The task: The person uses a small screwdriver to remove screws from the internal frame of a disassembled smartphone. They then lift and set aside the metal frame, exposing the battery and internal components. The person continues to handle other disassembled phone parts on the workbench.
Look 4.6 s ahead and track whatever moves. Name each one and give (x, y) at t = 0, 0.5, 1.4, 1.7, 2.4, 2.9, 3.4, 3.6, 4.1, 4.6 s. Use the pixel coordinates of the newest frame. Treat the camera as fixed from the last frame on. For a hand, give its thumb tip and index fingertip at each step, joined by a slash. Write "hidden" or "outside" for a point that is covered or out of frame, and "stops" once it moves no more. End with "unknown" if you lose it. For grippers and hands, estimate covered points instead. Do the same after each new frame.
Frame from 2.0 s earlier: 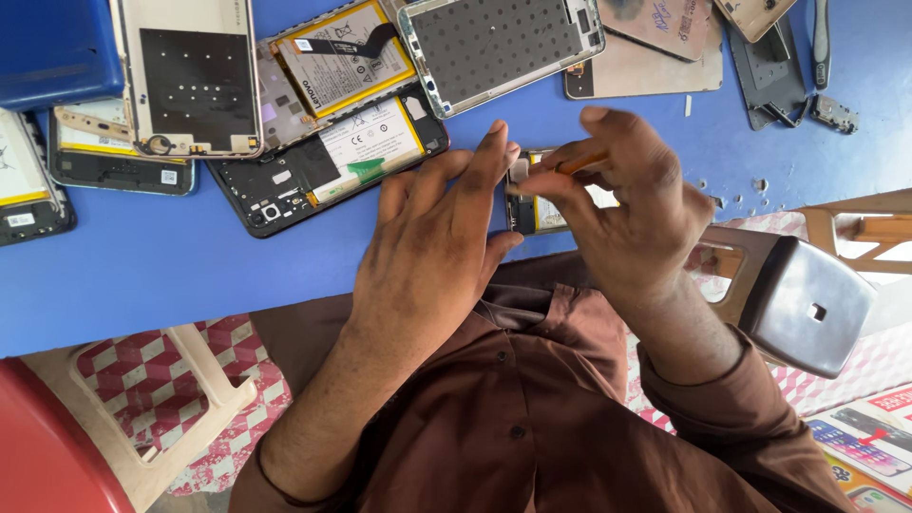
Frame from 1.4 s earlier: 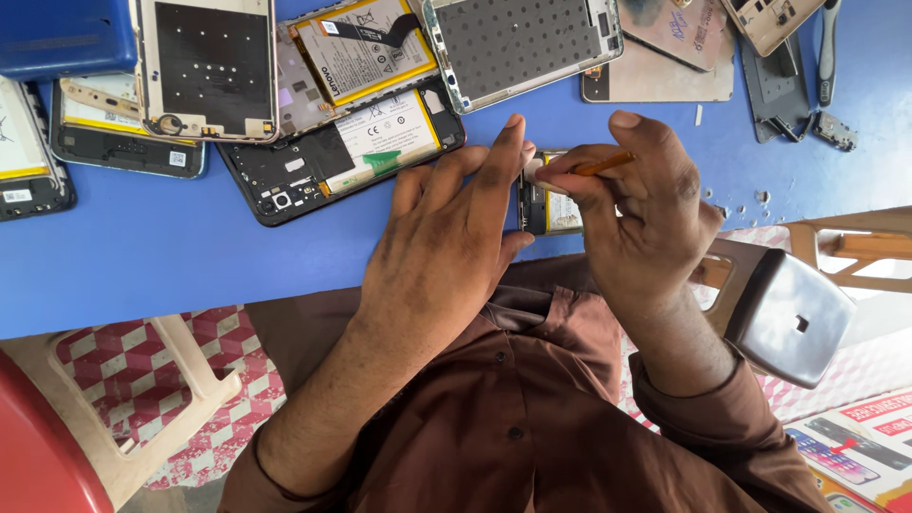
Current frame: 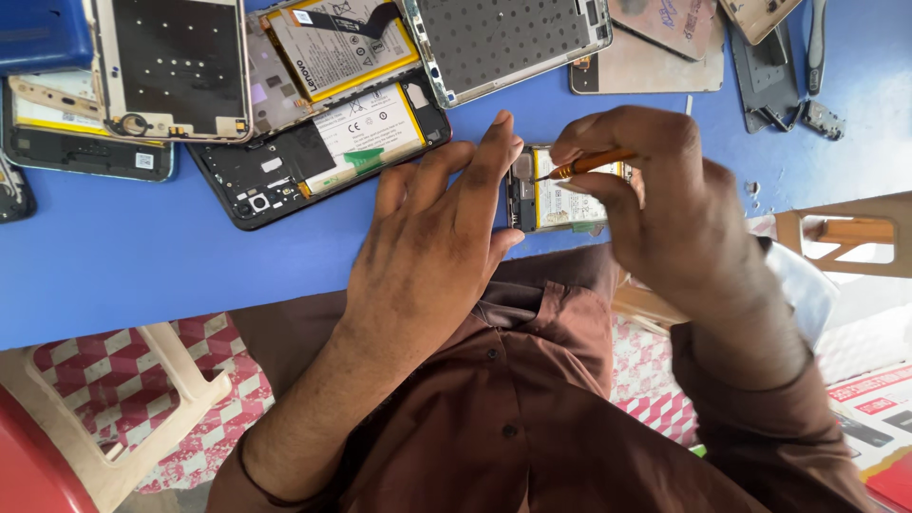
orange precision screwdriver: (591, 162) (594, 164) (582, 170) (575, 171) (587, 172) (623, 164) (612, 164) (577, 171) (571, 175) (597, 182)
right hand: (571, 166)/(609, 134) (543, 168)/(605, 117) (554, 170)/(603, 143) (553, 160)/(582, 136) (569, 157)/(616, 144) (585, 177)/(649, 132) (578, 155)/(633, 126) (558, 169)/(574, 162) (561, 157)/(566, 168) (585, 172)/(610, 163)

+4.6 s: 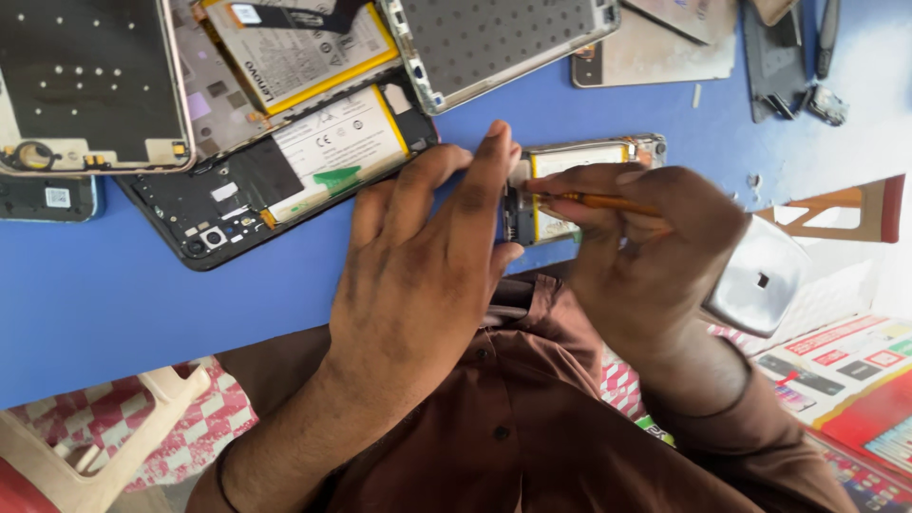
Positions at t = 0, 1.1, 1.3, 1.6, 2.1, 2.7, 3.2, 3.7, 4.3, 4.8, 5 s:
orange precision screwdriver: (610, 202) outside outside outside outside outside outside (859, 312) (815, 348) (810, 382) (797, 353)
left hand: (521, 254)/(495, 134) (764, 209)/(821, 168) (866, 129)/(911, 98) (862, 97)/(861, 103) (854, 87)/(852, 90) (855, 88)/(843, 95) outside (736, 302)/(726, 304) (656, 349)/(660, 328) (641, 350)/(648, 337) (647, 347)/(649, 333)
right hand: (596, 189)/(626, 182) outside outside outside outside outside outside (864, 306)/outside (796, 334)/(910, 331) (800, 358)/(887, 359) (785, 335)/(889, 335)

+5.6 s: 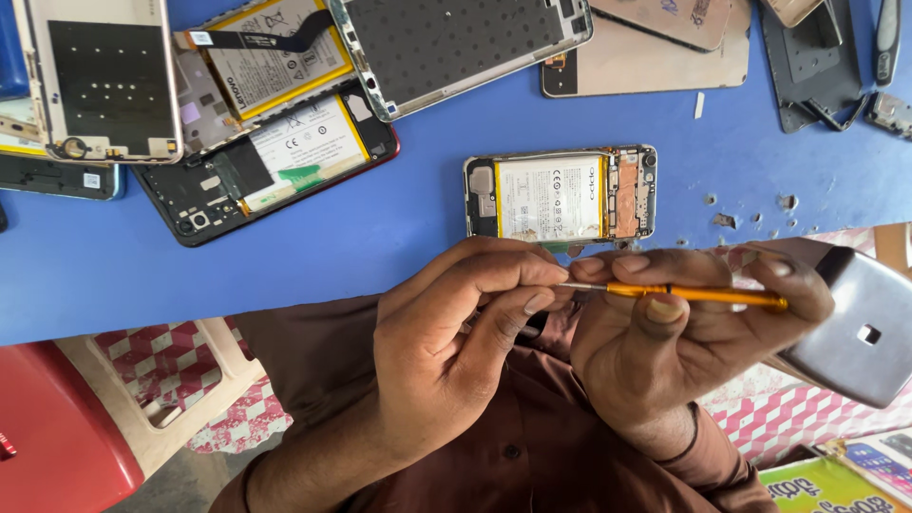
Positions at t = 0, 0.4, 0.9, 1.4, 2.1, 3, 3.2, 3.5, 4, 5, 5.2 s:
orange precision screwdriver: (681, 292) (666, 255) (756, 197) (638, 222) (601, 225) (583, 238) (593, 250) (558, 259) (529, 244) (499, 253) (521, 240)
left hand: (538, 286)/(546, 268) (549, 280)/(563, 256) (467, 261)/(443, 203) (477, 269)/(451, 203) (453, 244)/(453, 224) (461, 261)/(462, 242) (460, 260)/(461, 240) (459, 259)/(457, 239) (453, 255)/(454, 234) (452, 266)/(454, 234) (449, 266)/(455, 233)
right hand: (678, 289)/(758, 267) (670, 259)/(725, 227) (765, 207)/(800, 169) (607, 227)/(608, 220) (553, 223)/(547, 225) (563, 228)/(598, 201) (585, 245)/(634, 219) (544, 262)/(593, 229) (511, 240)/(542, 193) (486, 244)/(519, 215) (486, 240)/(533, 208)

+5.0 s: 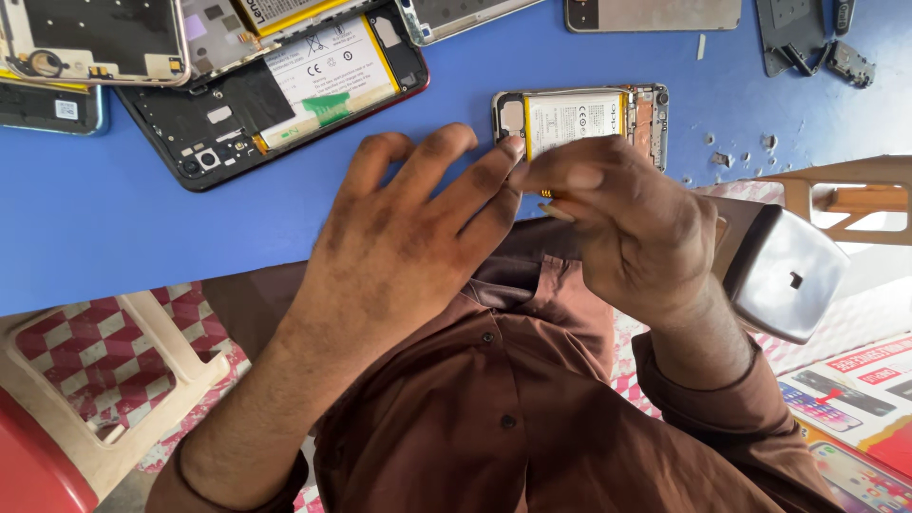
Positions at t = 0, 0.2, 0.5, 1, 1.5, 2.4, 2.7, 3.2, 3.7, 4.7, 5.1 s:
orange precision screwdriver: (560, 194) (587, 176) (594, 182) (569, 171) (567, 186) (572, 166) (565, 168) (573, 173) (568, 188) (577, 175) (565, 181)
left hand: (492, 220)/(494, 186) (490, 220)/(496, 185) (477, 218)/(499, 184) (472, 214)/(497, 175) (472, 215)/(496, 174) (471, 218)/(495, 173) (472, 215)/(496, 172) (473, 213)/(494, 173) (476, 214)/(502, 172) stops
right hand: (536, 191)/(594, 144) (538, 185)/(614, 134) (537, 186)/(614, 132) (536, 179)/(578, 136) (538, 171)/(578, 141) (532, 172)/(598, 121) (539, 165)/(592, 132) (541, 159)/(597, 130) (568, 158)/(579, 145) (581, 156)/(591, 164) (592, 154)/(571, 154)

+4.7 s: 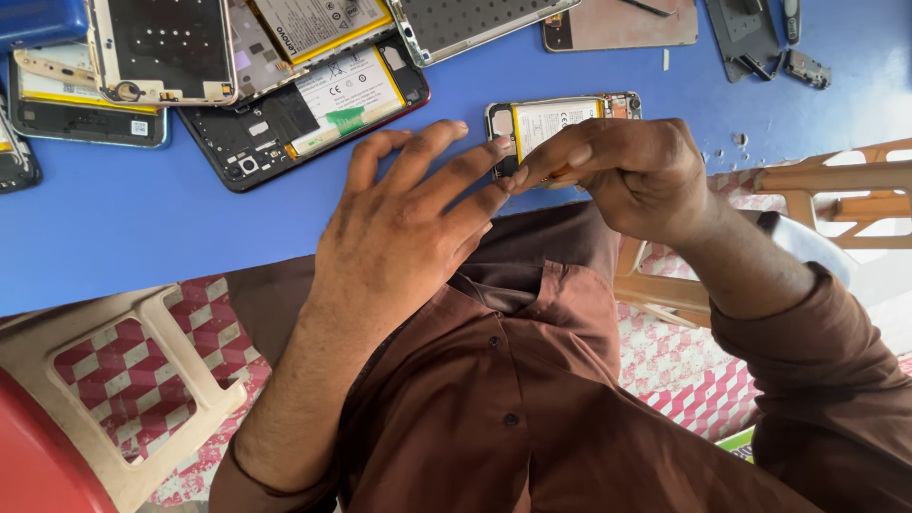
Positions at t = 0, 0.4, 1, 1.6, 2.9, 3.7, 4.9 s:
orange precision screwdriver: (561, 172) (552, 178) (559, 163) (564, 152) (567, 164) (539, 177) (540, 168)
left hand: (482, 221)/(502, 181) (483, 218)/(497, 182) (487, 221)/(494, 185) (483, 216)/(493, 183) (484, 202)/(493, 170) stops
right hand: (564, 157)/(571, 160) (573, 155)/(554, 154) (557, 148)/(581, 118) (541, 150)/(555, 122) (553, 145)/(584, 132) (551, 154)/(547, 153) (543, 148)/(543, 152)

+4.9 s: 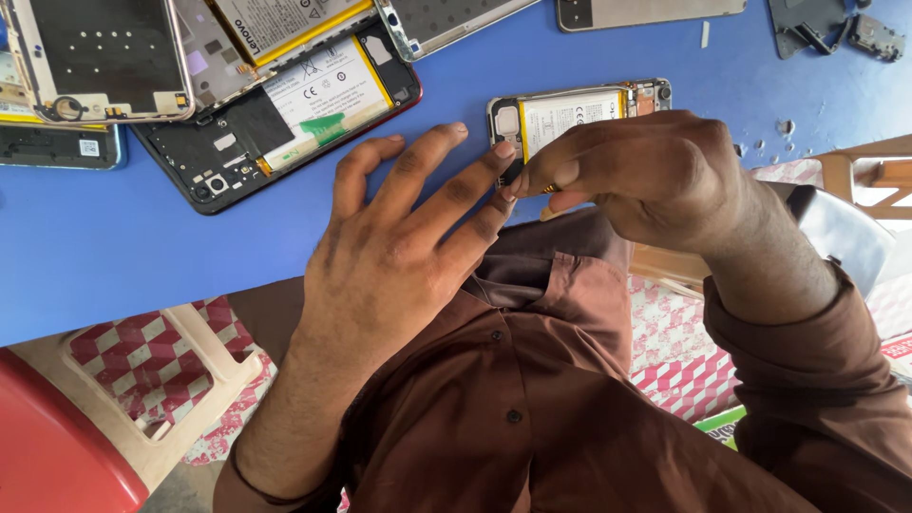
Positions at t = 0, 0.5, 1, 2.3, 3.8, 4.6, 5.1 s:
orange precision screwdriver: (556, 188) (553, 191) (560, 200) (545, 203) (872, 53) (843, 29) (852, 42)
left hand: (488, 226)/(494, 202) (489, 221)/(491, 196) (486, 231)/(497, 192) (489, 235)/(492, 195) (502, 205)/(507, 177) (486, 221)/(494, 189) (500, 213)/(501, 184)
right hand: (560, 163)/(559, 172) (546, 172)/(562, 186) (543, 182)/(571, 164) (565, 187)/(577, 164) (883, 37)/outside (884, 21)/(867, 21) (907, 30)/(880, 21)

